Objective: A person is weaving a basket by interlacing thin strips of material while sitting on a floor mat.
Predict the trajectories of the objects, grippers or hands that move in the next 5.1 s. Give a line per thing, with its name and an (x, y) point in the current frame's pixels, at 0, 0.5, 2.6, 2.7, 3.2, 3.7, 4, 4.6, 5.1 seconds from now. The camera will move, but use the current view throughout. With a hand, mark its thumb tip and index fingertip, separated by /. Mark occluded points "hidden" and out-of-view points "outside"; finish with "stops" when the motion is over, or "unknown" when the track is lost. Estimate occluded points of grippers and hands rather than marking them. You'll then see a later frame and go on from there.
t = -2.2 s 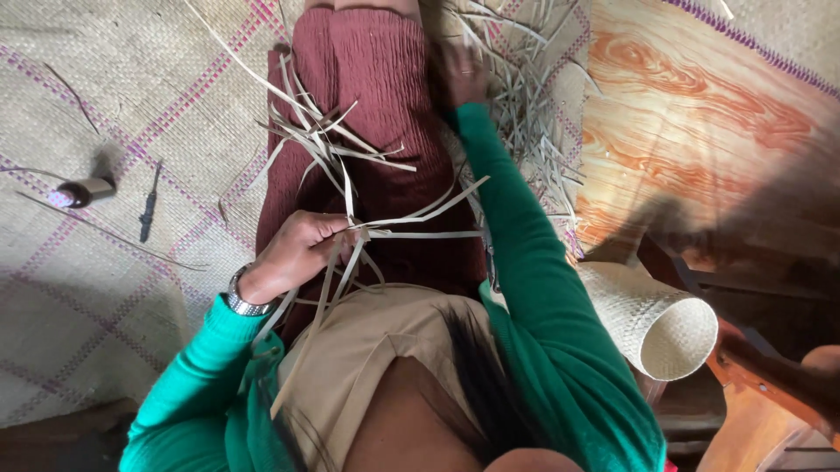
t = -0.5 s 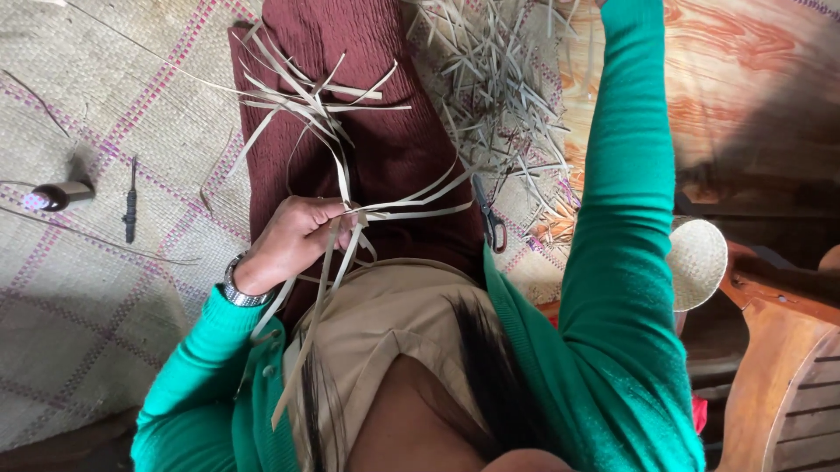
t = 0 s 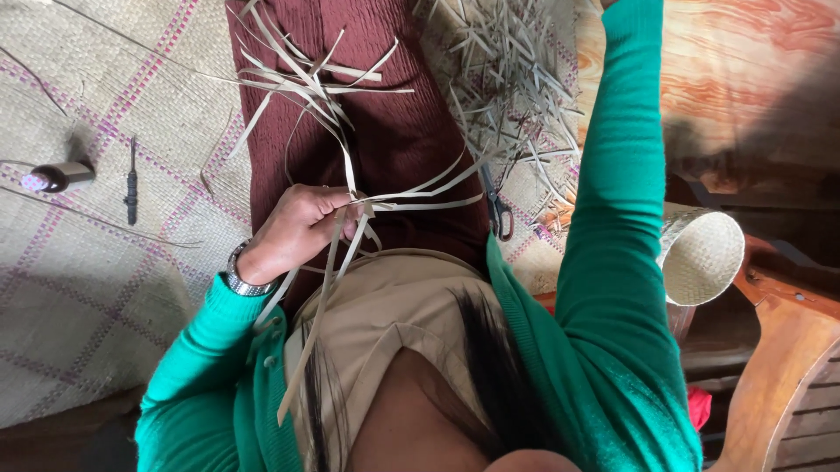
interlaced bunch of pale strips: (360, 203) (361, 197) (354, 160) (359, 144) (347, 118) (349, 110) (352, 109) (314, 121) (306, 112)
single long pale strip: hidden hidden hidden hidden (320, 118) (274, 125) (263, 141) (239, 132) (202, 70)
left hand: (360, 209)/(351, 237) (359, 211)/(364, 226) (357, 175)/(362, 185) (352, 157)/(366, 168) (331, 133)/(353, 152) (344, 125)/(352, 140) (348, 122)/(360, 135) (323, 143)/(337, 151) (317, 139)/(336, 143)

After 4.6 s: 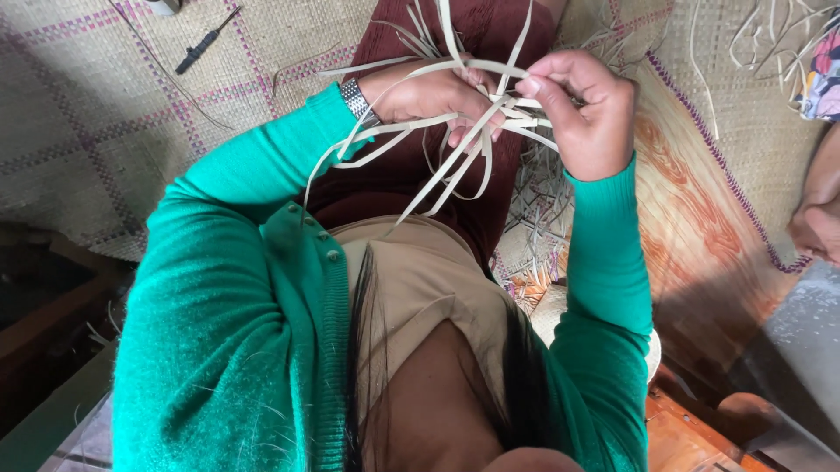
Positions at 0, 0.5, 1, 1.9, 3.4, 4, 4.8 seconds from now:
interlaced bunch of pale strips: (500, 102) (495, 93) (498, 110) (494, 117) (479, 123) (481, 129) (460, 120)
single long pale strip: (440, 67) (484, 9) (488, 18) (447, 25) (561, 48) hidden hidden
left hand: (497, 121)/(492, 135) (490, 116)/(490, 129) (484, 127)/(487, 136) (492, 129)/(479, 145) (470, 139)/(469, 149) (466, 139)/(464, 152) (464, 141)/(457, 148)
right hand: (535, 83)/(537, 73) (569, 47)/(545, 49) (577, 50)/(545, 62) (569, 75)/(564, 60) (493, 128)/(491, 116) (497, 132)/(484, 124) (453, 131)/(472, 132)

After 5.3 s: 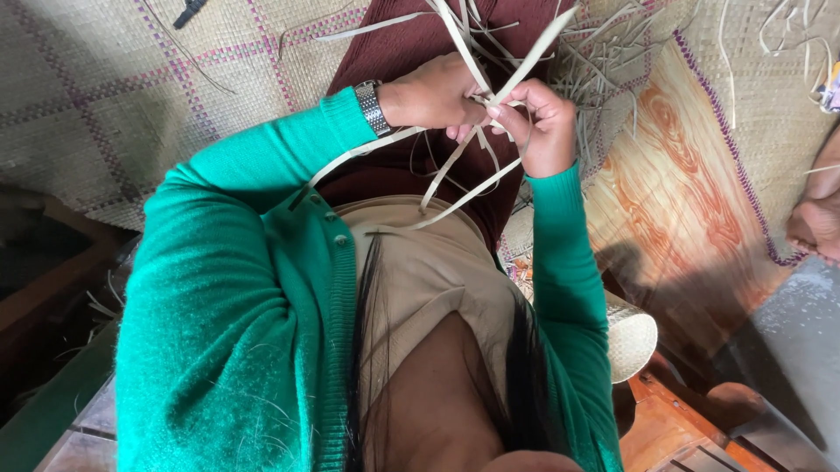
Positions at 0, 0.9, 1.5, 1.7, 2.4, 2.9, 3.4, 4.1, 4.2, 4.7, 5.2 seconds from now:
interlaced bunch of pale strips: (490, 104) (479, 109) (488, 101) (506, 86) (592, 62) (582, 59) (574, 65) (555, 83) (553, 83) (554, 84) (551, 76)
left hand: (474, 118)/(479, 119) (468, 138)/(483, 132) (478, 138)/(490, 108) (487, 122)/(502, 75) (526, 59)/(526, 53) (551, 82)/(561, 70) (560, 82)/(565, 78) (540, 87)/(551, 93) (542, 86)/(547, 94) (547, 90)/(549, 95) (544, 70)/(546, 78)
right hand: (492, 112)/(500, 105) (483, 119)/(483, 114) (486, 115)/(487, 110) (502, 101)/(510, 97) (602, 53)/(617, 54) (585, 58)/(594, 62) (579, 69)/(587, 74) (553, 101)/(563, 91) (549, 105)/(566, 92) (537, 113)/(564, 85) (603, 85)/(578, 86)

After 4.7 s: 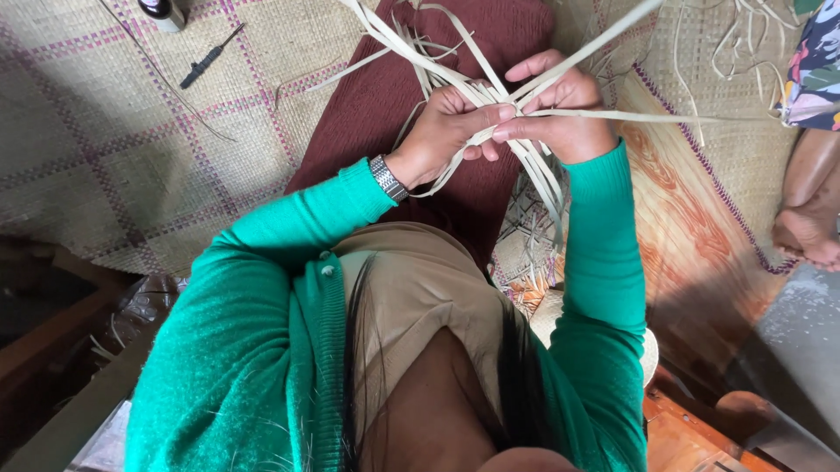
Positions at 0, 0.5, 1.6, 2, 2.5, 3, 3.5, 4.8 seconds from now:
left hand: (503, 113)/(507, 118) (496, 97)/(500, 103) (499, 108)/(502, 115) (493, 99)/(502, 103) (495, 110)/(497, 112) (489, 98)/(496, 98) (491, 101)/(499, 101) (502, 115)/(500, 109)
right hand: (501, 134)/(521, 108) (556, 104)/(534, 107) (520, 122)/(520, 116) (519, 120)/(509, 108) (526, 137)/(514, 111) (530, 143)/(533, 116) (536, 132)/(527, 123) (521, 128)/(509, 126)

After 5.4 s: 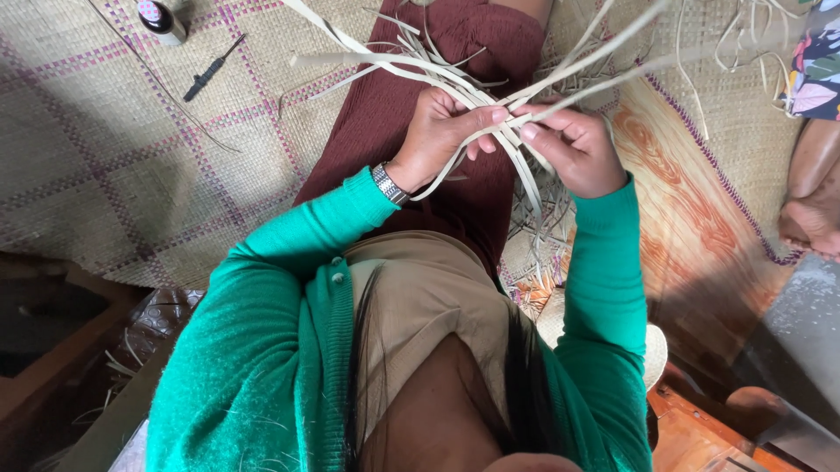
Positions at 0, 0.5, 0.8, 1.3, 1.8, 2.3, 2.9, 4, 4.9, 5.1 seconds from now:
left hand: (499, 116)/(496, 116) (499, 122)/(502, 121) (495, 125)/(502, 121) (497, 134)/(502, 120) (491, 124)/(493, 120) (495, 121)/(494, 118) (495, 122)/(495, 119) (493, 125)/(495, 125) (496, 124)/(492, 119) (505, 126)/(507, 124)
right hand: (526, 141)/(519, 122) (522, 121)/(526, 112) (509, 128)/(511, 112) (518, 110)/(516, 101) (516, 108)/(515, 99) (519, 113)/(517, 104) (528, 114)/(520, 106) (510, 129)/(512, 114) (523, 112)/(517, 113) (518, 112)/(517, 107)

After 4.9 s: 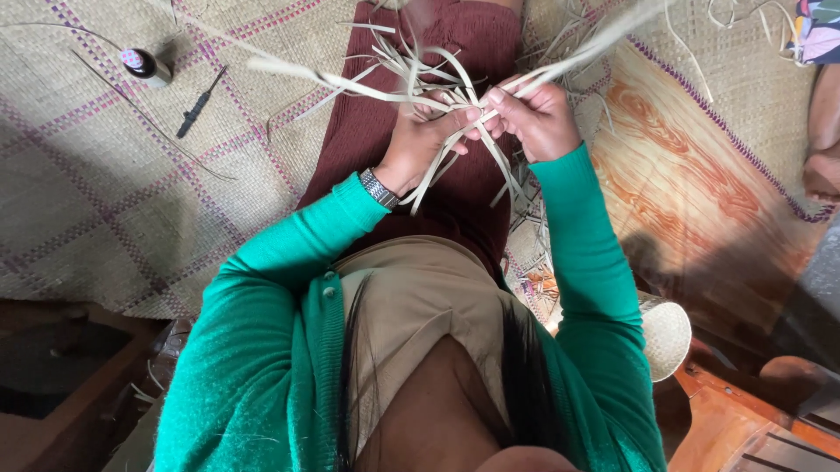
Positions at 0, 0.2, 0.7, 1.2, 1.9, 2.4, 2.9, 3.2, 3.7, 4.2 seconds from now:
interlaced bunch of pale strips: (479, 113) (481, 110) (478, 106) (479, 106) (490, 121) (491, 120) (494, 106) stops
left hand: (468, 114)/(465, 110) (476, 115)/(478, 113) (468, 104)/(470, 103) (466, 107)/(462, 101) (474, 124)/(477, 117) (478, 125)/(484, 118) (481, 114)/(473, 105) (487, 110)/(490, 107) (481, 107)/(487, 107) (481, 109)/(484, 102)
right hand: (496, 98)/(490, 100) (492, 98)/(490, 94) (500, 107)/(501, 95) (508, 103)/(500, 94) (511, 132)/(512, 113) (505, 132)/(514, 117) (513, 106)/(524, 110) (514, 103)/(526, 107) (499, 103)/(533, 107) (508, 105)/(519, 103)

